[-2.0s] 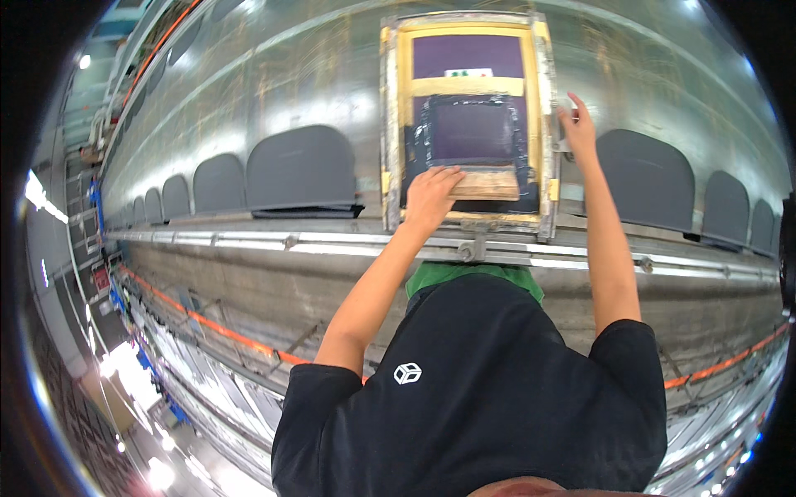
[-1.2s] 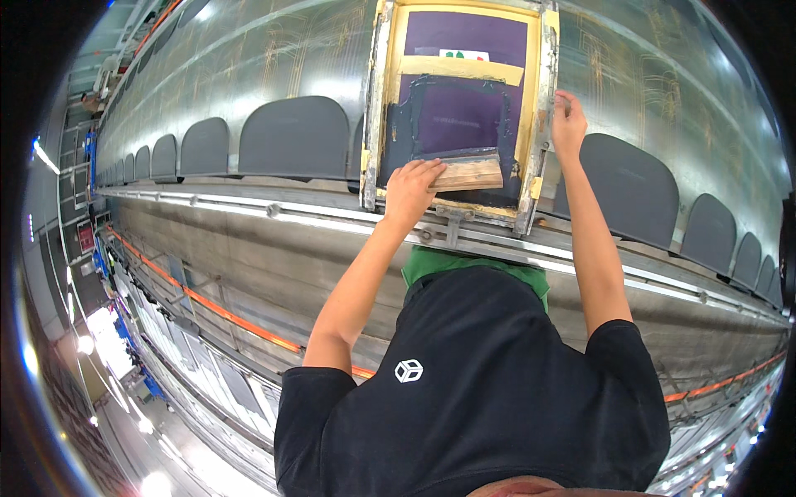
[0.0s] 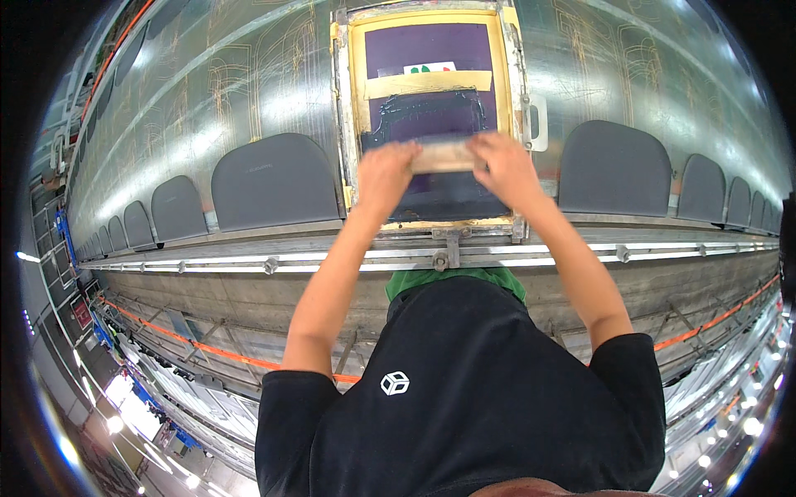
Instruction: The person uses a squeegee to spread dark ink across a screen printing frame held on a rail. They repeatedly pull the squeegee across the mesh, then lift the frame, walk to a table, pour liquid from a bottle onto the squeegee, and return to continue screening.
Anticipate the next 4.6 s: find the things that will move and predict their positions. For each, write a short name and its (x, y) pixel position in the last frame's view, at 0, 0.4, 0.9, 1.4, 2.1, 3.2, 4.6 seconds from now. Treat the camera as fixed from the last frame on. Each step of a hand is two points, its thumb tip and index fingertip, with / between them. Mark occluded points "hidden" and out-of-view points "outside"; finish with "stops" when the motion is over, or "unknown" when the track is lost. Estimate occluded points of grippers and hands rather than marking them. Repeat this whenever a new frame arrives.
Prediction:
wooden squeegee: (442, 157) (444, 183) (444, 152) (443, 189) (282, 210) (273, 165) (281, 202)
screen printing frame: (432, 114) (432, 114) (432, 114) (434, 112) (274, 141) (265, 145) (289, 137)
left hand: (404, 159)/(418, 146) (408, 180)/(420, 171) (410, 156)/(422, 145) (414, 202)/(429, 180) (265, 227)/(266, 209) (252, 175)/(258, 160) (269, 216)/(271, 198)
right hand: (481, 166)/(472, 143) (476, 198)/(468, 173) (479, 167)/(472, 140) (534, 84)/(538, 80) (346, 99)/(353, 94) (302, 170)/(289, 149) (353, 94)/(362, 84)

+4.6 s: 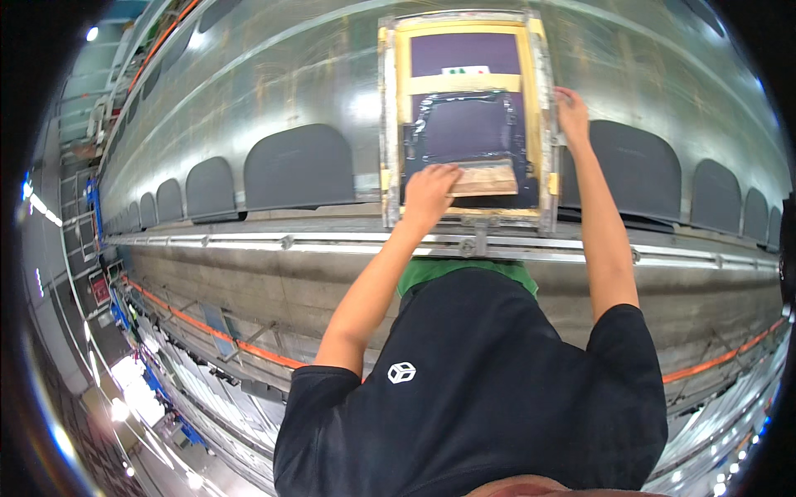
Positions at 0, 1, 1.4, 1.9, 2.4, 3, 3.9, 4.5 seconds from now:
wooden squeegee: (474, 179) (312, 213) (309, 125) (309, 136) (312, 154) (313, 182) (229, 195) (223, 180)
screen printing frame: (468, 117) (326, 130) (317, 127) (317, 127) (317, 127) (317, 127) (227, 153) (217, 157)
left hand: (451, 193)/(464, 173) (298, 225)/(301, 203) (289, 144)/(297, 126) (290, 148)/(296, 133) (292, 162)/(299, 146) (297, 191)/(302, 174) (222, 210)/(220, 194) (215, 189)/(217, 177)
right hand: (559, 96)/(562, 90) (387, 94)/(393, 89) (326, 133)/(329, 113) (335, 144)/(327, 125) (337, 161)/(328, 140) (372, 126)/(387, 113) (257, 121)/(263, 117) (244, 134)/(253, 122)

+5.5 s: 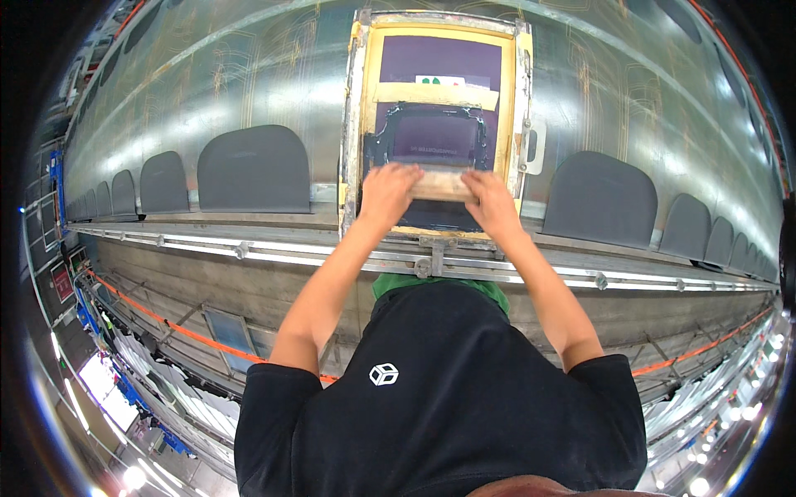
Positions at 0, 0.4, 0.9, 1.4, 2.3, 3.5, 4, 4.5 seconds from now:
wooden squeegee: (438, 185) (445, 131) (440, 191) (325, 190) (259, 141) (263, 130) (263, 193) (233, 202)
screen printing frame: (437, 125) (437, 125) (436, 125) (325, 118) (254, 134) (254, 134) (254, 134) (227, 137)
left hand: (405, 186)/(421, 170) (409, 137)/(423, 125) (409, 199)/(423, 181) (305, 208)/(310, 185) (240, 154)/(247, 139) (243, 144)/(250, 129) (247, 199)/(253, 184) (224, 216)/(222, 196)
right hand: (472, 199)/(465, 172) (475, 150)/(471, 128) (528, 118)/(535, 109) (422, 86)/(425, 83) (273, 137)/(281, 113) (286, 143)/(282, 122) (312, 148)/(327, 127) (285, 95)/(293, 88)

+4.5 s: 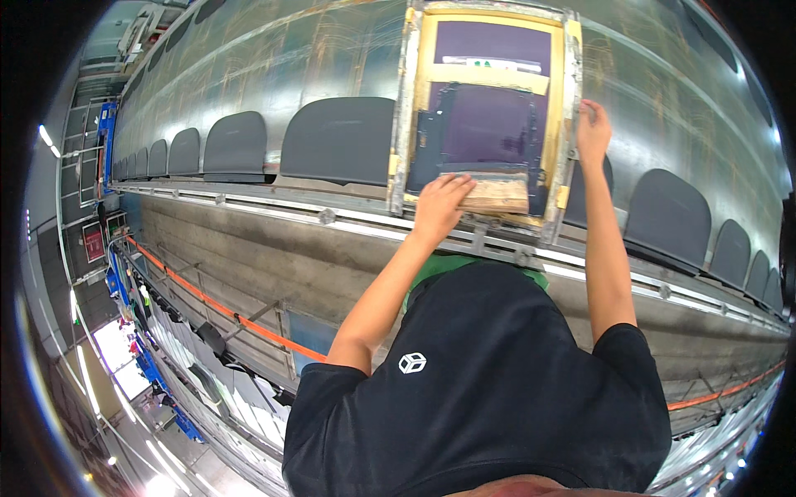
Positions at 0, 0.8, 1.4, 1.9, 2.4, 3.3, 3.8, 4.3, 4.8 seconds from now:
wooden squeegee: (485, 194) (353, 193) (357, 165) (361, 151) (369, 107) (323, 150) (326, 151) (330, 184) (245, 166)
screen printing frame: (486, 114) (369, 112) (354, 108) (354, 108) (354, 108) (354, 108) (375, 105) (345, 103) (265, 118)
left hand: (457, 207)/(471, 182) (331, 196)/(342, 179) (332, 167)/(346, 152) (335, 154)/(348, 141) (342, 115)/(354, 104) (313, 173)/(316, 150) (318, 176)/(316, 155) (311, 193)/(319, 173) (233, 178)/(237, 164)
right hand: (579, 105)/(581, 101) (448, 94)/(456, 89) (385, 171)/(380, 152) (387, 167)/(382, 142) (393, 123)/(391, 104) (368, 135)/(366, 103) (445, 82)/(450, 75) (412, 66)/(414, 60) (307, 86)/(309, 82)

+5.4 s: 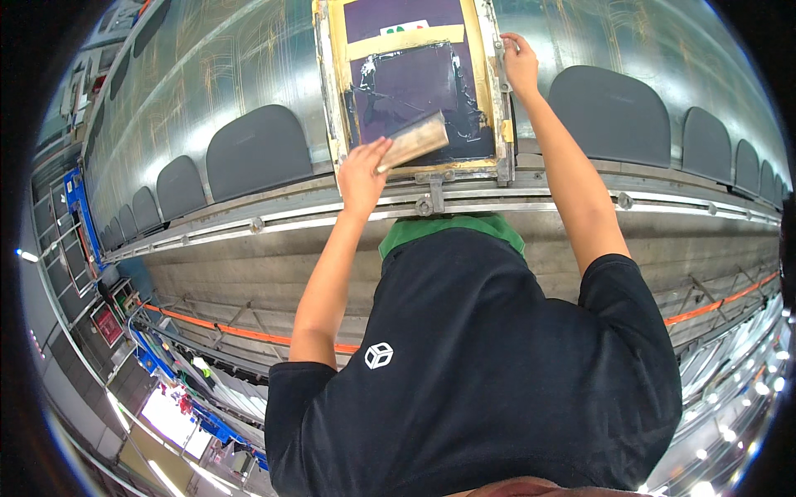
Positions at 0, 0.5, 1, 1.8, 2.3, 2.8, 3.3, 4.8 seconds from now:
wooden squeegee: (409, 143) (427, 125) (426, 120) (420, 92) (427, 148) (435, 154) (279, 177) (260, 123)
screen printing frame: (412, 75) (413, 75) (411, 68) (411, 68) (411, 68) (415, 72) (273, 112) (254, 119)
left hand: (382, 170)/(390, 141) (391, 139)/(405, 118) (390, 125)/(406, 109) (387, 104)/(395, 88) (390, 153)/(404, 135) (398, 167)/(418, 147) (265, 195)/(267, 175) (243, 133)/(247, 119)
right hand: (506, 40)/(503, 36) (511, 46)/(513, 37) (462, 129)/(451, 105) (460, 98)/(449, 79) (463, 147)/(463, 123) (505, 30)/(506, 26) (333, 60)/(339, 56) (282, 123)/(273, 106)

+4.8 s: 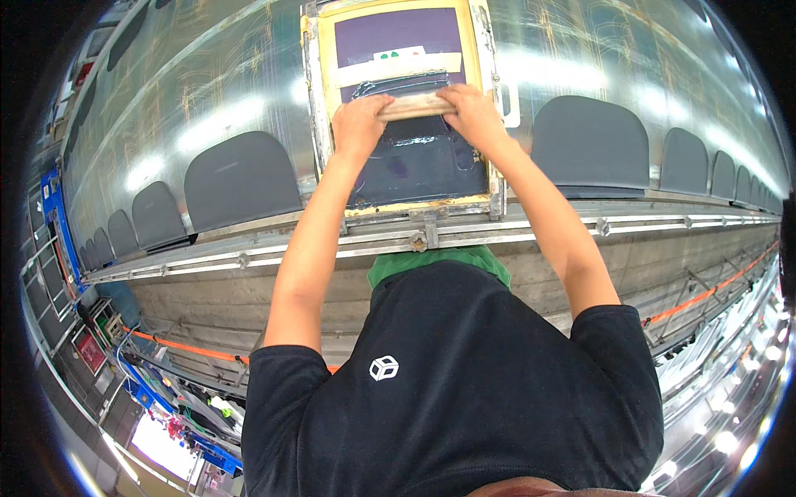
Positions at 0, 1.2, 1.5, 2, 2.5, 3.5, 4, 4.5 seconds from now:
wooden squeegee: (414, 107) (419, 171) (368, 180) (252, 203) (244, 164) (252, 197) (252, 174) (254, 201)
screen printing frame: (403, 99) (407, 100) (358, 102) (246, 138) (241, 141) (241, 141) (241, 141) (263, 132)
left hand: (379, 114)/(391, 97) (393, 186)/(403, 162) (343, 198)/(347, 173) (240, 224)/(239, 204) (226, 179)/(230, 162) (234, 200)/(239, 187) (234, 181)/(241, 168) (241, 215)/(243, 193)
right hand: (449, 115)/(440, 91) (504, 73)/(510, 65) (457, 53)/(461, 49) (305, 93)/(310, 88) (273, 120)/(286, 95) (275, 199)/(263, 182) (274, 178)/(265, 163) (315, 84)/(322, 75)

